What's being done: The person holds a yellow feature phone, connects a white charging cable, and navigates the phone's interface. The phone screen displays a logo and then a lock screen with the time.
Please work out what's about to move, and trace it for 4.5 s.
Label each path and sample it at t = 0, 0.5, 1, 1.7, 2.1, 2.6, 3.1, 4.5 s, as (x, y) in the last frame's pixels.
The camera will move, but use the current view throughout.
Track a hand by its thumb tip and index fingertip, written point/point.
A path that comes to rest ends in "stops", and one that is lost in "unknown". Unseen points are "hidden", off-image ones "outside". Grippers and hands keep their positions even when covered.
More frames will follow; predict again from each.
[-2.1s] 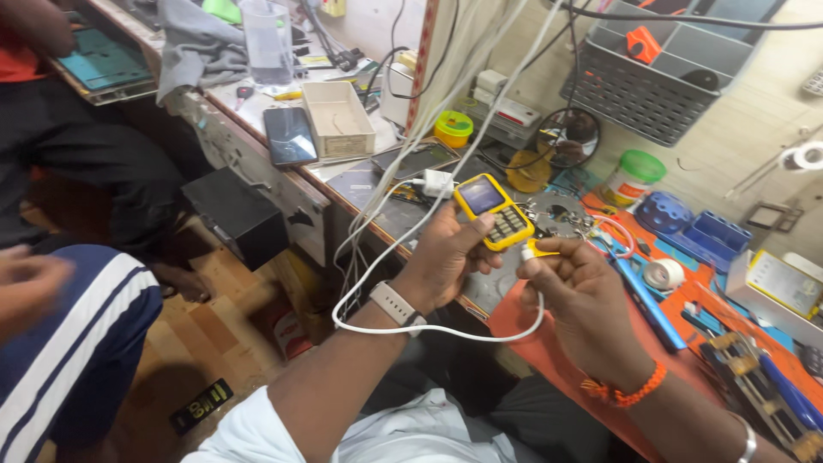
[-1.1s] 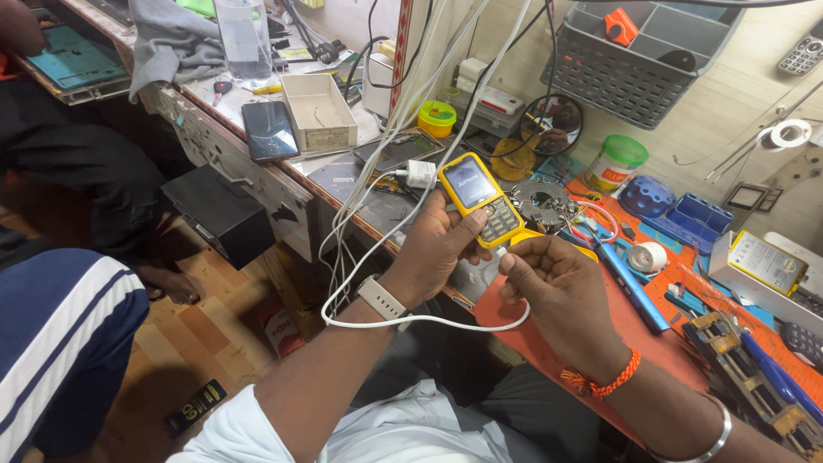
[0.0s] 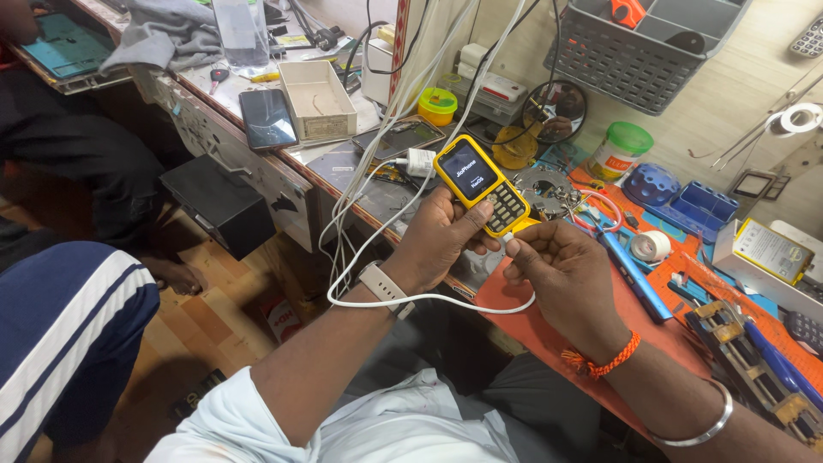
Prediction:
yellow feature phone: (481, 185) (484, 188) (479, 187) (476, 191) (479, 193) (480, 197) (485, 193) (503, 221)
left hand: (487, 202)/(489, 199) (491, 204)/(491, 201) (487, 199)/(489, 194) (481, 203)/(485, 201) (482, 204)/(486, 203) (471, 190)/(488, 201) (476, 192)/(489, 204) (495, 216)/(508, 226)
right hand: (511, 244)/(514, 243) (513, 241)/(514, 228) (503, 248)/(503, 250) (502, 249)/(502, 251) (505, 244)/(505, 256) (501, 251)/(499, 270) (504, 249)/(500, 264) (525, 238)/(511, 255)

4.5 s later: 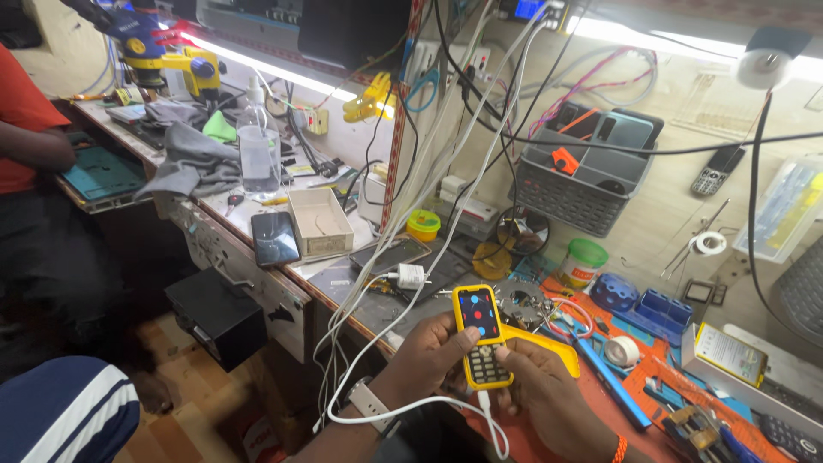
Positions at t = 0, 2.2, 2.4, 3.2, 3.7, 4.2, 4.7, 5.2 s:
yellow feature phone: (482, 337) hidden (466, 340) (497, 353) (514, 333) (507, 327) stops
white charging cable: (331, 408) hidden (324, 412) (343, 415) (354, 407) stops
left hand: (474, 333)/(486, 342) (411, 339)/(425, 332) (456, 341)/(470, 338) (490, 351)/(497, 351) (517, 415)/(512, 339) (509, 406)/(511, 332) (510, 406)/(514, 338) (511, 394)/(517, 346)
right hand: (503, 352)/(492, 369) (388, 338)/(378, 335) (488, 374)/(477, 370) (516, 378)/(492, 372) (532, 354)/(512, 346) (522, 345)/(504, 349) stops

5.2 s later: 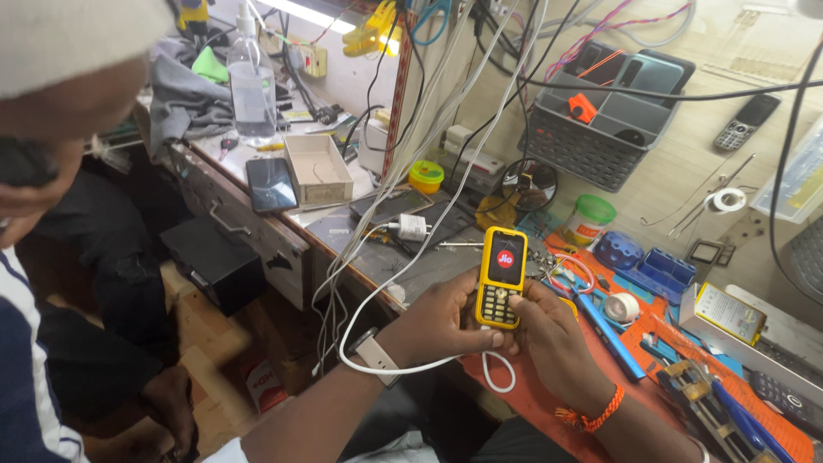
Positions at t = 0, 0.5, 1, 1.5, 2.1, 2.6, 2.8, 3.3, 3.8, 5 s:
left hand: (502, 339)/(511, 292) (494, 341)/(482, 252) (499, 339)/(485, 248) (500, 339)/(485, 246) (506, 340)/(503, 254) (506, 344)/(504, 256) (506, 344)/(503, 255) (506, 344)/(503, 257) stops

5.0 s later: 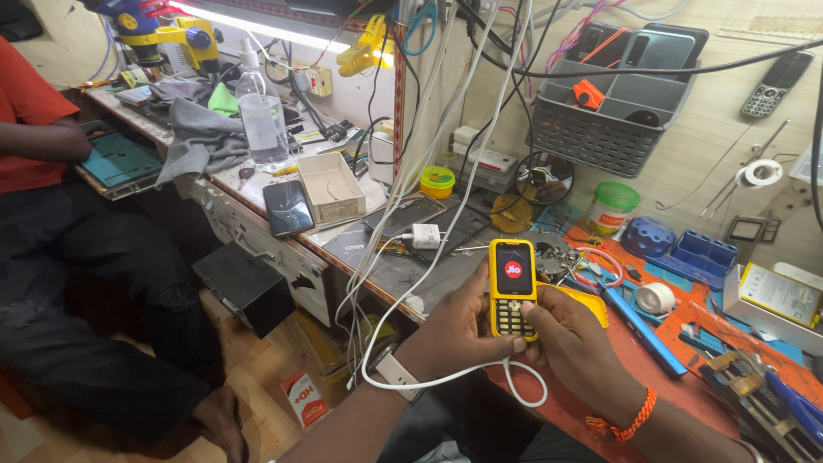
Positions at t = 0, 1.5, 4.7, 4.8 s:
yellow feature phone: (514, 291) (508, 287) (527, 312) (536, 306)
white charging cable: (364, 368) (365, 364) (379, 362) (374, 351)
left hand: (522, 345)/(513, 257) (513, 346)/(511, 258) (325, 404)/(337, 393) (315, 451)/(336, 442)
right hand: (527, 305)/(507, 307) (525, 304)/(508, 304) (538, 333)/(524, 331) (534, 334)/(520, 331)

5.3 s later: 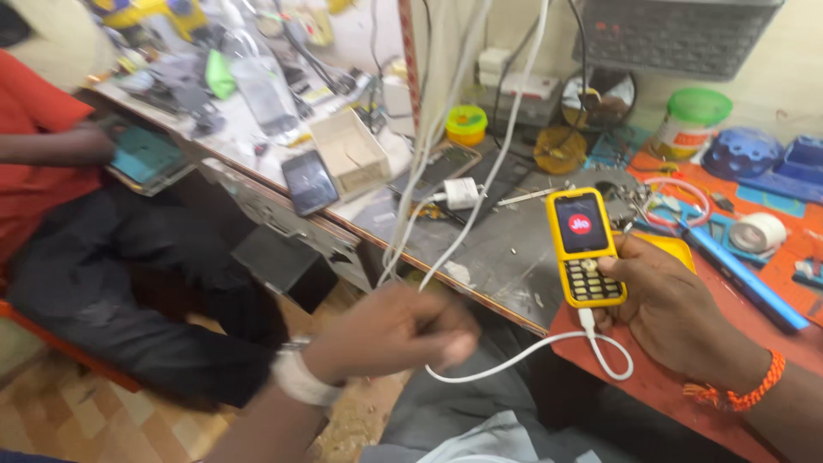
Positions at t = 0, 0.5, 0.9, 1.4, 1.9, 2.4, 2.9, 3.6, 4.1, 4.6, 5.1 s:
yellow feature phone: (585, 248) (580, 249) (574, 249) (572, 247) (569, 246) (581, 237) (605, 225) (583, 240) (584, 246) (593, 245) (605, 255)
white charging cable: (423, 287) (421, 306) (420, 298) (418, 303) (411, 307) (422, 310) (444, 296) (424, 290) (434, 292) stops
white cable with orange-banded plug: hidden hidden hidden hidden outside outside outside outside outside (115, 374) (372, 428)
left hand: (457, 351)/(450, 348) (556, 264)/(564, 256) (555, 265)/(561, 254) (559, 271)/(560, 256) (566, 284)/(568, 253) (561, 291)/(558, 265) (241, 315)/(181, 276) (139, 148)/(128, 157) (143, 136)/(145, 155) (188, 219)/(206, 240) (455, 404)/(436, 437)
right hand: (604, 264)/(581, 265) (601, 268)/(575, 257) (596, 267)/(570, 254) (592, 264)/(568, 260) (586, 262)/(557, 252) (604, 252)/(581, 248) (615, 238)/(593, 242) (598, 250)/(575, 256) (600, 257)/(580, 261) (609, 262)/(585, 255) (622, 283)/(581, 271)

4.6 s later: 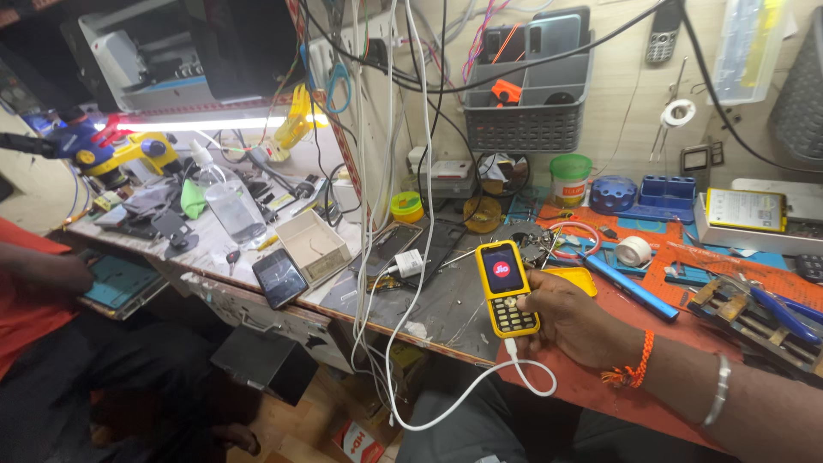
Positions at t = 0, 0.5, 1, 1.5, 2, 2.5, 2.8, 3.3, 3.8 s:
yellow feature phone: (507, 289) (511, 295) (507, 353) (510, 361) (507, 369) (512, 354) (513, 345) (513, 345) (507, 357)
white charging cable: (388, 355) (384, 356) (406, 362) (413, 360) (420, 365) (402, 357) (405, 341) (406, 342) (415, 353)
white cable with orange-banded plug: (118, 462) outside (436, 377) (349, 361) (263, 345) (446, 333) (447, 316) (453, 345) (301, 306)
left hand: (172, 328)/(187, 346) (418, 447)/outside (485, 419)/(472, 399) (495, 404)/(495, 414) (143, 293)/(186, 306) (452, 396)/(470, 400) (441, 361)/(446, 364) (478, 387)/(471, 412) (210, 282)/(212, 296)
right hand: (520, 300)/(505, 299) (526, 314)/(500, 312) (518, 369)/(477, 363) (523, 372)/(473, 371) (516, 387)/(502, 392) (520, 366)/(493, 368) (520, 358)/(486, 362) (514, 354)/(458, 341) (510, 370)/(486, 373)

